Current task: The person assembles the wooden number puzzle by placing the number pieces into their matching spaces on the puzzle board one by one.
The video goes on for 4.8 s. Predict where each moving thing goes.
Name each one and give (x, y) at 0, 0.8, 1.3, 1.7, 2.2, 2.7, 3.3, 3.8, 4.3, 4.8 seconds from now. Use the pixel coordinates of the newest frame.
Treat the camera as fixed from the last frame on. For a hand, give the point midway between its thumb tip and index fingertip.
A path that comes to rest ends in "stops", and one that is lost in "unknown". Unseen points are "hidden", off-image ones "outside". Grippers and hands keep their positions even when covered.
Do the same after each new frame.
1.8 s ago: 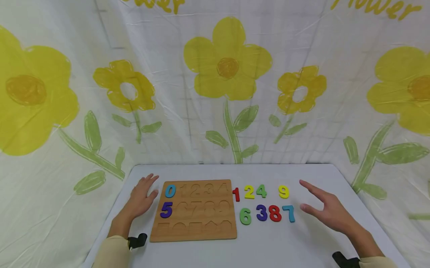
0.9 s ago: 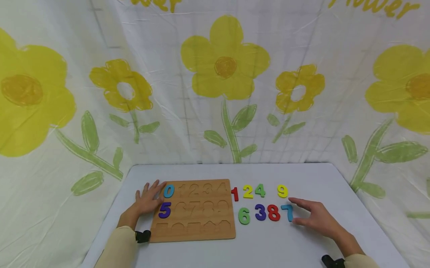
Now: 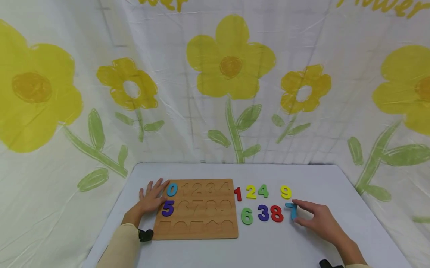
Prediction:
blue number 7 piece: (292, 210) (267, 194) (239, 188) (221, 190) (206, 194) (199, 202) (197, 206) stops
right hand: (289, 211) (265, 196) (236, 189) (216, 191) (201, 196) (193, 203) (191, 207) (196, 205) (212, 199) (239, 199)

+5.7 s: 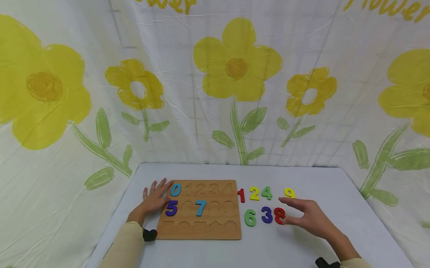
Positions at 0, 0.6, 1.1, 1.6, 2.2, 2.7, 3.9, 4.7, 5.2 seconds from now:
red number 8 piece: (280, 216) (280, 216) (280, 216) (280, 216) (277, 209) (258, 199) (219, 199) (215, 207) (214, 208)
right hand: (277, 211) (281, 214) (276, 216) (277, 216) (275, 209) (256, 200) (216, 200) (210, 207) (209, 208)

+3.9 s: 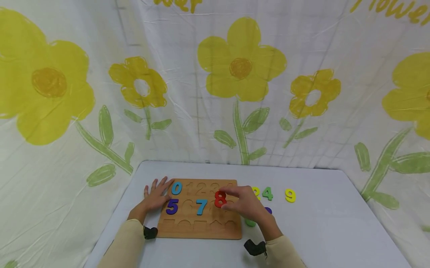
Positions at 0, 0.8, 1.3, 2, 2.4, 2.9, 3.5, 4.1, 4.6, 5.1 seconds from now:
red number 8 piece: (220, 199) (216, 207) stops
right hand: (217, 200) (211, 206) (210, 207) (225, 199) (238, 199) (256, 203) (269, 212) (267, 215) stops

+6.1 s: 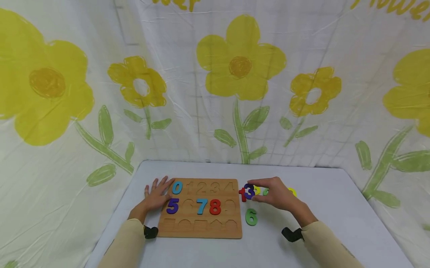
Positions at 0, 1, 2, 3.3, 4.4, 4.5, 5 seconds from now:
purple number 3 piece: (250, 191) (220, 184) (215, 188) stops
right hand: (247, 192) (218, 184) (211, 188) (217, 184) (250, 205) (253, 206) (258, 214)

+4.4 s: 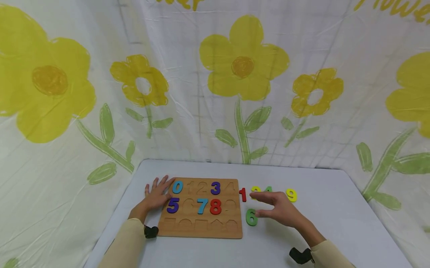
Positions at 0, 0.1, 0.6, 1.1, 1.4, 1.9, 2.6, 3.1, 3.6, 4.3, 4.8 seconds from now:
green number 6 piece: (251, 217) (251, 217) (251, 217) (251, 217) (251, 217) (251, 217) (251, 213) (237, 201) (216, 193) (193, 199) (188, 203)
right hand: (251, 205) (254, 207) (259, 214) (255, 216) (252, 217) (248, 218) (248, 213) (235, 201) (213, 193) (190, 199) (184, 204)

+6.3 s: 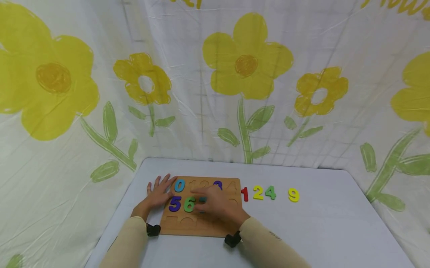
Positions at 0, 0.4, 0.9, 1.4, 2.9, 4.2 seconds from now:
right hand: (189, 200) (206, 195) (242, 194) (273, 188) (294, 194) (288, 193)

